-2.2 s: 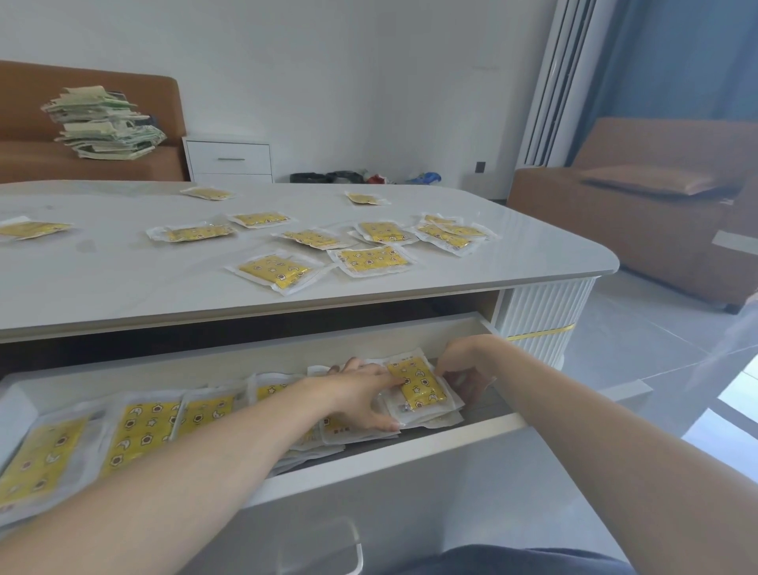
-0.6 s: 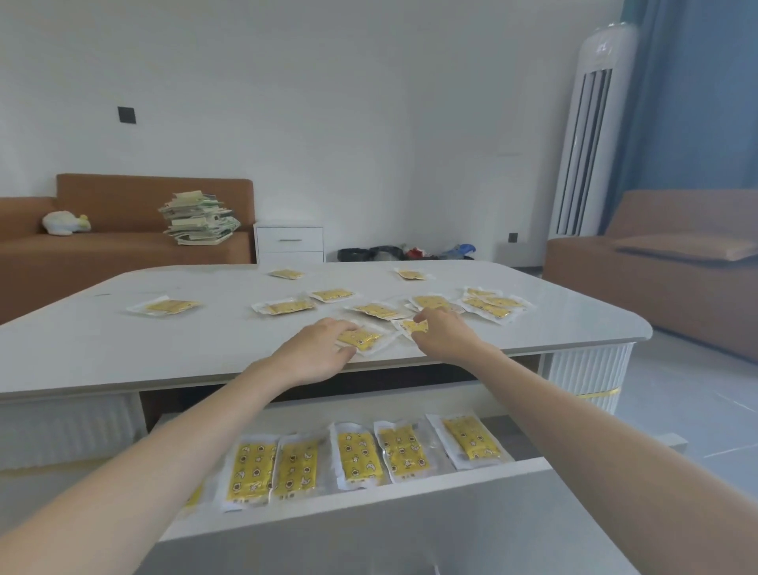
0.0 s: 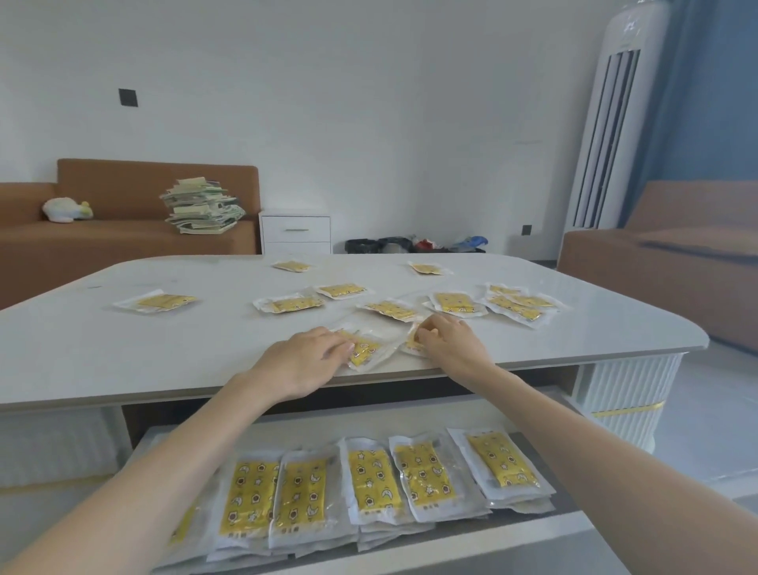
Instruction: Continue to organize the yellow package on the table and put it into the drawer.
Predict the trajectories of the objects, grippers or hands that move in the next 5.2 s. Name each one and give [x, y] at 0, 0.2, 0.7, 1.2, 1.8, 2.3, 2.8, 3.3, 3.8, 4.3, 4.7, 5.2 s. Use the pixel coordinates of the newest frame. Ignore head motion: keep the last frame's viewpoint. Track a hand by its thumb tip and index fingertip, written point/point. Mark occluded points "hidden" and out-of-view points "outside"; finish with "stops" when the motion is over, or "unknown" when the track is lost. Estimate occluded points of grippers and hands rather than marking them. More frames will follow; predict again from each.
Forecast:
yellow packet in clear wrapper: [358, 350] [320, 359] [302, 360] [290, 357] hidden hidden hidden hidden hidden hidden hidden hidden
yellow packet in clear wrapper: [420, 341] [380, 350] [373, 344] [354, 307] [293, 334] [288, 316] [295, 322] [296, 321] [268, 311] [214, 313] [208, 316] [169, 322]
yellow packet in clear wrapper: [392, 311] [392, 311] [392, 311] [392, 311] [392, 311] hidden hidden hidden [384, 310] [330, 327] [320, 335] [320, 335]
yellow packet in clear wrapper: [293, 303] [293, 303] [293, 303] [293, 303] [293, 303] [293, 303] [293, 303] [293, 303] [293, 303] [293, 303] [276, 307] [280, 336]
left hand: [351, 341]/[358, 347] [317, 339]/[303, 361] [313, 350]/[265, 328] [302, 355]/[263, 333] [269, 333]/[270, 329] [226, 292]/[263, 299] [258, 308]/[281, 308] [294, 330]/[287, 322] [272, 319]/[264, 309] [219, 317]/[209, 307] [206, 317]/[199, 309] [168, 322]/[161, 319]
right hand: [421, 327]/[415, 333] [372, 342]/[370, 339] [354, 347]/[406, 312] [355, 297]/[351, 304] [290, 317]/[297, 316] [290, 303]/[301, 304] [296, 303]/[311, 305] [298, 296]/[314, 308] [374, 320]/[378, 301] [300, 314]/[313, 327] [271, 305]/[275, 313] [258, 318]/[268, 320]

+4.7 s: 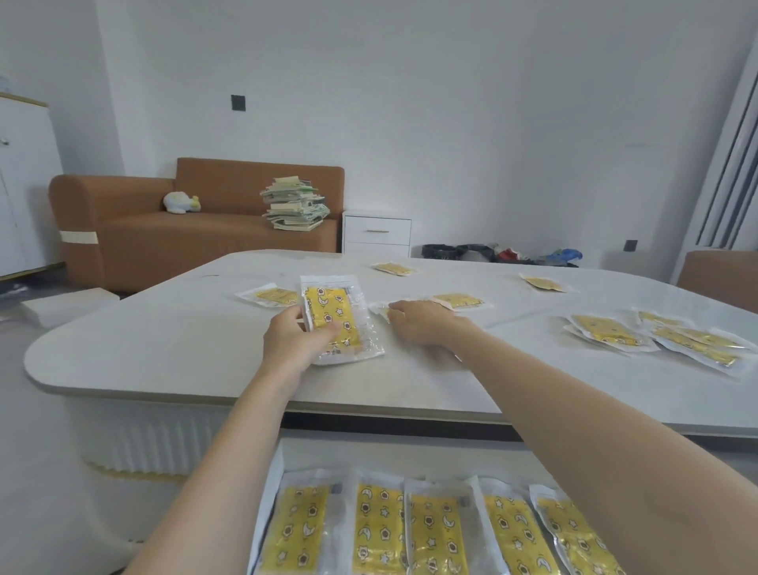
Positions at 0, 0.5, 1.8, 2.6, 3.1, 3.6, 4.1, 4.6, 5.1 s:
yellow packet in clear wrapper: [333, 318] [297, 321] [345, 326] [357, 326] [363, 318] [366, 331] [376, 326] [459, 327] [616, 437]
yellow packet in clear wrapper: [394, 314] [410, 350] [457, 339] [463, 356] [478, 316] [470, 329] [485, 318] [617, 327] outside
left hand: [338, 320]/[330, 310] [303, 323]/[295, 318] [354, 327]/[347, 318] [366, 329]/[354, 314] [365, 322]/[354, 305] [370, 335]/[350, 313] [379, 332]/[362, 308] [465, 337]/[455, 317] [631, 454]/[608, 425]
right hand: [396, 312]/[394, 320] [393, 327]/[402, 331] [444, 321]/[481, 335] [443, 344]/[487, 341] [453, 318]/[462, 320] [439, 336]/[448, 313] [451, 321]/[459, 302] [564, 336]/[564, 308] [731, 519]/[700, 487]

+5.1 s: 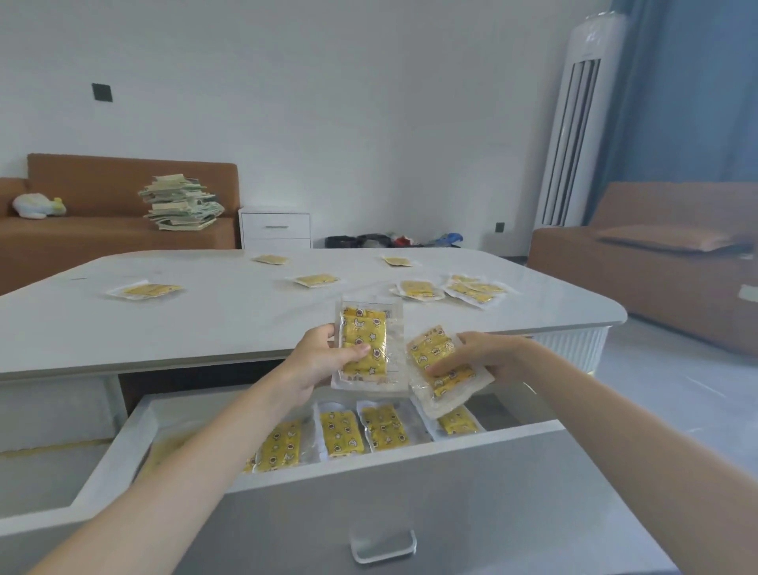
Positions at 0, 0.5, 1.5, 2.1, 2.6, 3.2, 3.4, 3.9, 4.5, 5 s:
yellow packet in clear wrapper: [366, 343] [419, 393] [434, 398] [438, 388] [452, 385] [489, 405] [491, 409] stops
yellow packet in clear wrapper: [441, 362] [491, 388] [496, 407] [502, 416] [502, 416] hidden hidden hidden hidden hidden
left hand: [372, 350]/[364, 337] [426, 399]/[421, 395] [440, 401]/[437, 399] [442, 395]/[441, 396] [460, 385]/[441, 376] [459, 444]/[466, 413] [454, 444]/[467, 411] [458, 442]/[464, 413] [435, 394]/[441, 384] [377, 331]/[386, 325]
right hand: [429, 378]/[424, 367] [478, 396]/[487, 380] [505, 389]/[495, 371] [459, 362]/[457, 381] [458, 376]/[454, 382] [490, 392]/[495, 377] [493, 397]/[498, 384] [490, 420]/[472, 403] [482, 383]/[473, 381] [455, 308]/[444, 303]

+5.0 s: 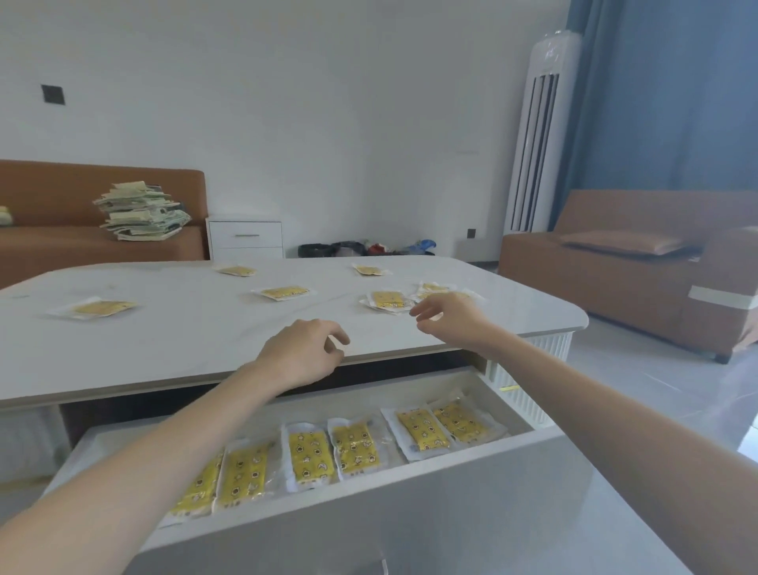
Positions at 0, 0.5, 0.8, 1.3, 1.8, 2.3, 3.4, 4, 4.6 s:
yellow packet in clear wrapper: [284, 293] [284, 293] [287, 289] [285, 293] [271, 303] [242, 334] [216, 328] hidden hidden
yellow packet in clear wrapper: hidden hidden [376, 298] [352, 300] [328, 317] [310, 334] [260, 313] [230, 294] [228, 300]
yellow packet in clear wrapper: [388, 300] [388, 300] [379, 294] [378, 296] stops
left hand: [341, 347]/[350, 340] [295, 311]/[303, 306] [290, 304]/[292, 287] [290, 296]/[286, 287] [268, 311]/[268, 326] [226, 342]/[205, 355] [215, 320]/[214, 320] [181, 286]/[207, 290] [120, 309]/[100, 290]
right hand: [420, 320]/[410, 314] [376, 314]/[385, 294] [361, 304]/[375, 297] [343, 302]/[355, 296] [327, 302]/[324, 319] [294, 334]/[314, 310] [265, 311]/[263, 318] [235, 288]/[245, 293] [226, 295]/[240, 297]

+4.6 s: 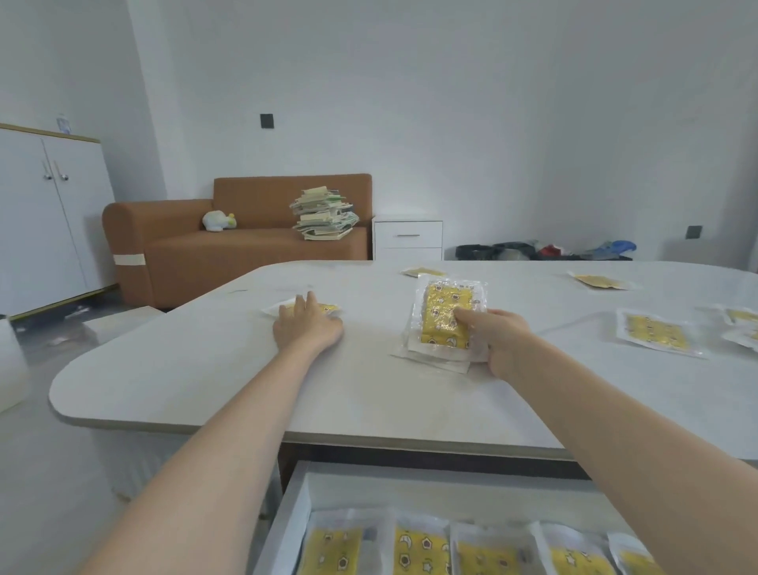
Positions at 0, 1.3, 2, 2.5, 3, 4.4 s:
yellow packet in clear wrapper: [447, 317] [456, 323] [448, 337] [451, 320] [477, 434] outside
yellow packet in clear wrapper: [306, 309] [348, 347] [381, 339] [378, 326] [383, 431] outside
left hand: [326, 316]/[307, 292] [356, 380]/[330, 346] [397, 343]/[383, 338] [394, 335]/[398, 326] [419, 431]/[421, 421] outside
right hand: [446, 311]/[459, 313] [475, 319]/[488, 302] [445, 339]/[459, 321] [444, 324]/[460, 302] [479, 446]/[472, 428] outside

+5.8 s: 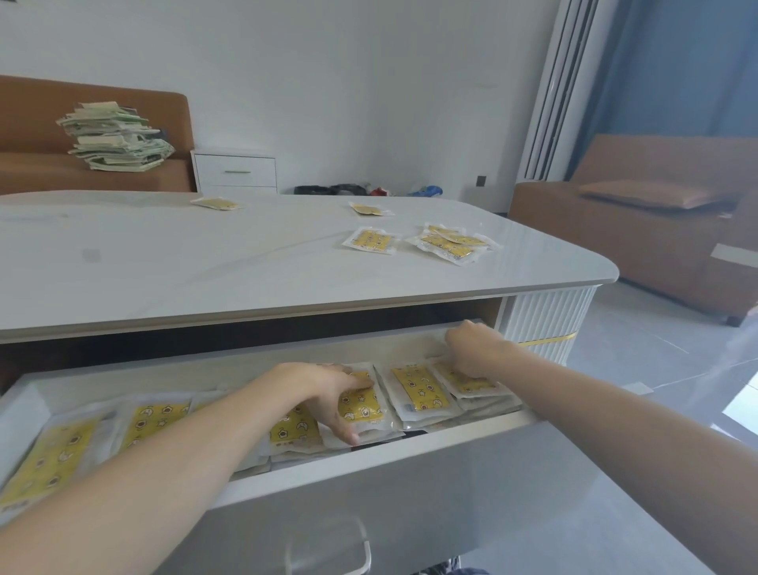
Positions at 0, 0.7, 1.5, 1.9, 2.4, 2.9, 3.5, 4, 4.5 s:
yellow packet in clear wrapper: [373, 241] [373, 241] [373, 241] [373, 241] [372, 239] [335, 245] [171, 263] [167, 274] [160, 283]
small pile of yellow packets: [454, 243] [454, 243] [454, 243] [454, 243] [455, 244] [422, 248] [255, 261] [235, 276] [239, 283]
left hand: [363, 440]/[373, 374] [363, 439]/[361, 367] [353, 332]/[359, 326] [355, 246]/[359, 237] [380, 251]/[383, 242] [342, 257]/[347, 252] [154, 275]/[174, 277] [144, 267]/[166, 253] [158, 261]/[150, 273]
right hand: [463, 348]/[456, 351] [415, 405]/[391, 372] [417, 294]/[408, 297] [441, 263]/[432, 243] [429, 247]/[434, 232] [396, 257]/[400, 239] [229, 287]/[228, 263] [207, 261]/[214, 268] [193, 263]/[225, 266]

